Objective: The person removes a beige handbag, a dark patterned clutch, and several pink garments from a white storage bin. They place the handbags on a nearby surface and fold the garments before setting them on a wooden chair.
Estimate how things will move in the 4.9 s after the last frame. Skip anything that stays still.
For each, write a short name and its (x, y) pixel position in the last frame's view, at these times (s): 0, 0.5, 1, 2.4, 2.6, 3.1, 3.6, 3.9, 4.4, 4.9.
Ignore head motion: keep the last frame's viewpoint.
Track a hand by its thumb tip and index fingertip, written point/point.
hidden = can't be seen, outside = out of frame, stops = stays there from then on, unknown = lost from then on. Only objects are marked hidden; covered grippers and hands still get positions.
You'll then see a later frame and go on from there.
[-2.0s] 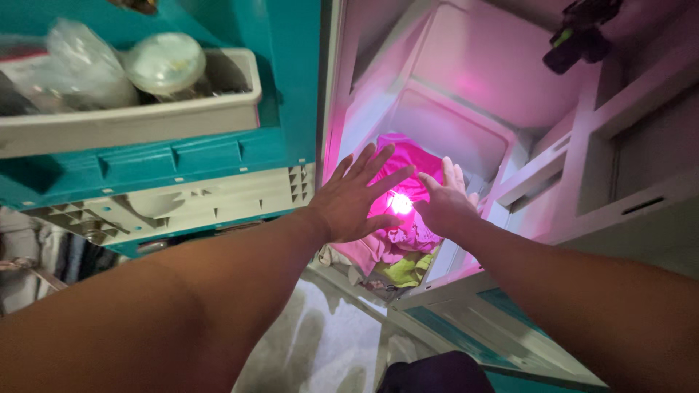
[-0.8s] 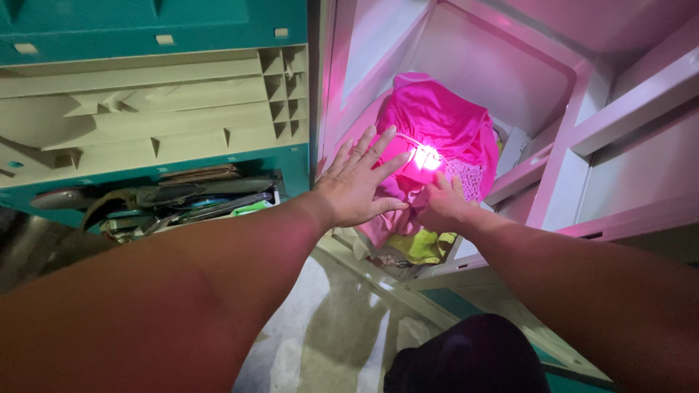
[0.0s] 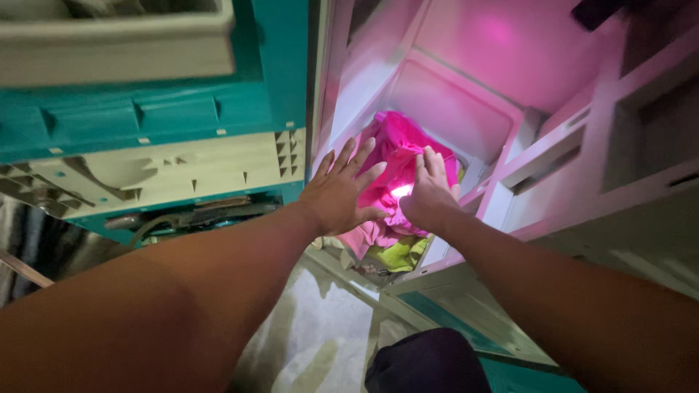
hot pink blouse with lace panel: (404, 166) (413, 151) (494, 55) (312, 182) (312, 229) (117, 262) hidden hidden hidden hidden
left hand: (385, 217)/(384, 161) (389, 205)/(392, 128) (389, 187)/(393, 78) (299, 89)/(322, 64) (262, 225)/(264, 159) (222, 274)/(165, 135) (152, 261)/outside (290, 204)/(101, 57) (121, 99)/(172, 123) unknown
right hand: (406, 200)/(424, 150) (418, 198)/(431, 128) (438, 159)/(450, 42) (440, 132)/(443, 133) (443, 110)/(433, 100) (397, 37)/outside outside outside (191, 220)/(201, 39) (147, 269)/(111, 137)

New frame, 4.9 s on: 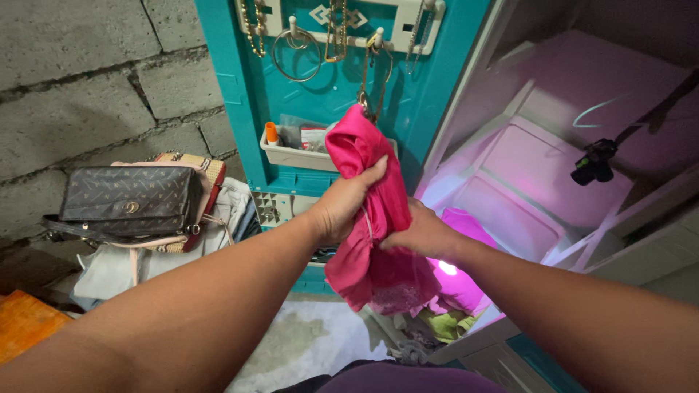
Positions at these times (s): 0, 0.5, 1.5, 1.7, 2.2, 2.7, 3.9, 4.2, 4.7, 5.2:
hot pink blouse with lace panel: (374, 218) (368, 217) (290, 192) (274, 192) (192, 166) (109, 164) (132, 197) (124, 194) stops
left hand: (383, 158)/(398, 163) (365, 197)/(300, 161) (299, 176)/(294, 146) (288, 179)/(275, 149) (216, 184)/(179, 130) (128, 166)/(119, 114) (158, 234)/(154, 191) (158, 225)/(144, 180) (169, 209)/(141, 161) (190, 200)/(160, 153)
right hand: (384, 245)/(376, 206) (391, 200)/(382, 185) (293, 172)/(300, 127) (283, 168)/(274, 145) (229, 121)/(216, 110) (181, 115)/(171, 107) (202, 176)/(215, 162) (196, 175)/(202, 149) (189, 184)/(183, 146) (199, 181)/(192, 144)

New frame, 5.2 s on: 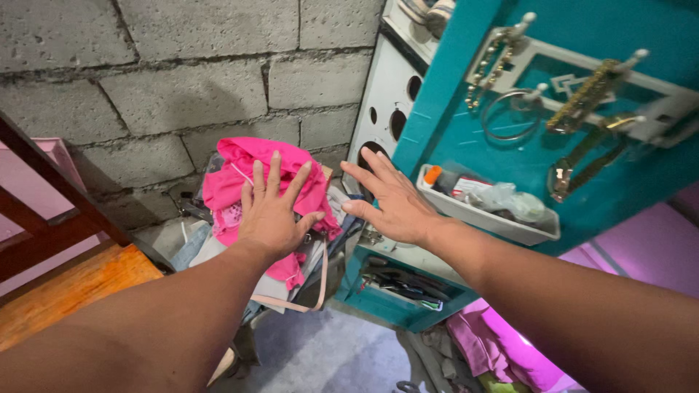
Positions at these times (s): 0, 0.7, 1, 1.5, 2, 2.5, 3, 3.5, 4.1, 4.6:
left hand: (320, 217)/(307, 163) (386, 226)/(377, 164) (413, 235)/(409, 170) (442, 259)/(443, 192) (470, 277)/(480, 209) unknown
right hand: (347, 208)/(345, 165) (404, 230)/(399, 180) (427, 238)/(425, 186) (453, 259)/(457, 205) (481, 276)/(491, 223) (532, 292)/(546, 244) (574, 314)/(595, 266) (601, 340)/(634, 291) (588, 340)/(623, 296) (566, 343)/(595, 305)

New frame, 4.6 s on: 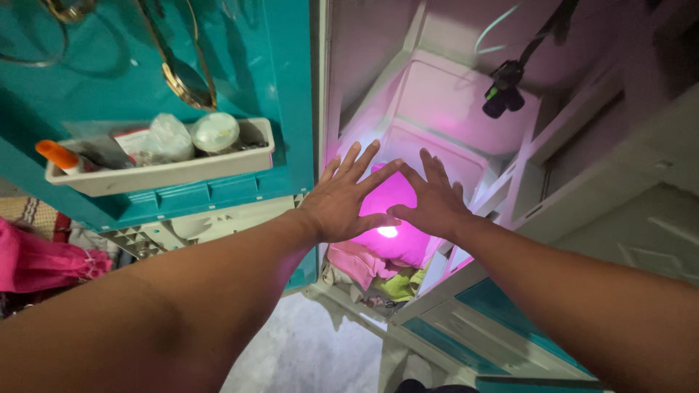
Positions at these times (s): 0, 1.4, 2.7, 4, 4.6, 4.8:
magenta ribbed knit garment: (393, 218) (393, 218) (407, 218) (408, 255) (408, 270) (399, 263)
left hand: (395, 225)/(400, 161) (393, 246)/(399, 209) (384, 256)/(390, 217) (402, 225)/(403, 226) (396, 243)/(413, 225) (383, 236)/(396, 214)
right hand: (391, 216)/(400, 163) (396, 264)/(400, 237) (394, 270)/(403, 243) (401, 251)/(409, 225) (408, 236)/(395, 224) (403, 224)/(389, 212)

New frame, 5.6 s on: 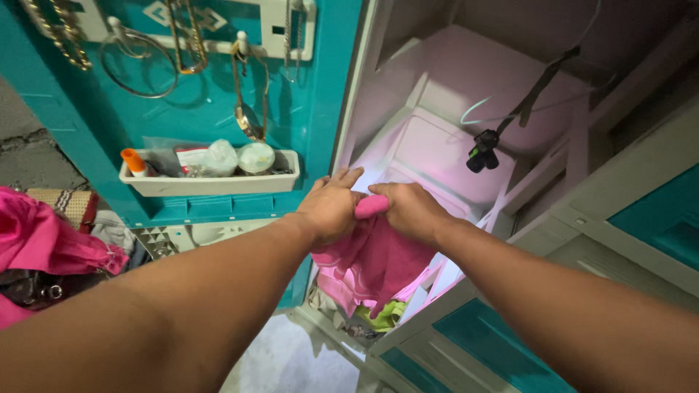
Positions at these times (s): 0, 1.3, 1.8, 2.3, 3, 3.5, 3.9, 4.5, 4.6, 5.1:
magenta ribbed knit garment: (380, 249) (330, 233) (303, 247) (274, 256) (222, 253) (158, 272) (101, 281) (52, 299) (47, 302) (33, 305)
left hand: (361, 226)/(371, 201) (304, 218)/(320, 186) (289, 235)/(289, 186) (266, 229)/(274, 209) (195, 230)/(211, 200) (137, 255)/(143, 205) (89, 230)/(90, 211) (18, 228)/outside (8, 229)/outside (2, 234)/outside
right hand: (388, 208)/(370, 188) (336, 190)/(319, 177) (308, 205)/(279, 180) (303, 219)/(280, 182) (246, 216)/(216, 195) (157, 218)/(118, 198) (119, 213)/(82, 169) (57, 253)/(30, 174) (63, 261)/(46, 199) (58, 275)/(54, 216)

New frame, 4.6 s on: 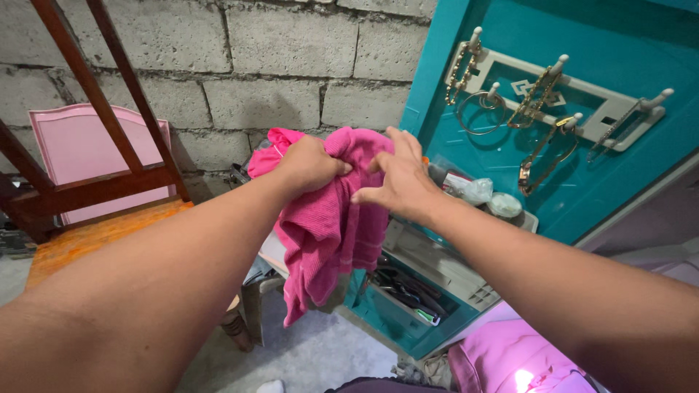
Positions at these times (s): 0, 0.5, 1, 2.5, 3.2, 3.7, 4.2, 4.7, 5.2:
magenta ribbed knit garment: (336, 218) (332, 215) (314, 208) (194, 198) (120, 163) (156, 254) stops
left hand: (349, 170)/(335, 163) (343, 171)/(323, 166) (325, 168)/(309, 162) (177, 163)/(190, 153) (85, 142)/(116, 115) (156, 237)/(152, 187) (186, 218)/(176, 159) (231, 209)/(223, 144) (272, 211)/(271, 146)
right hand: (358, 203)/(373, 166) (350, 208)/(368, 176) (338, 195)/(350, 153) (218, 168)/(207, 148) (164, 134)/(121, 110) (200, 194)/(189, 182) (212, 190)/(193, 156) (248, 187)/(234, 147) (289, 193)/(282, 152)

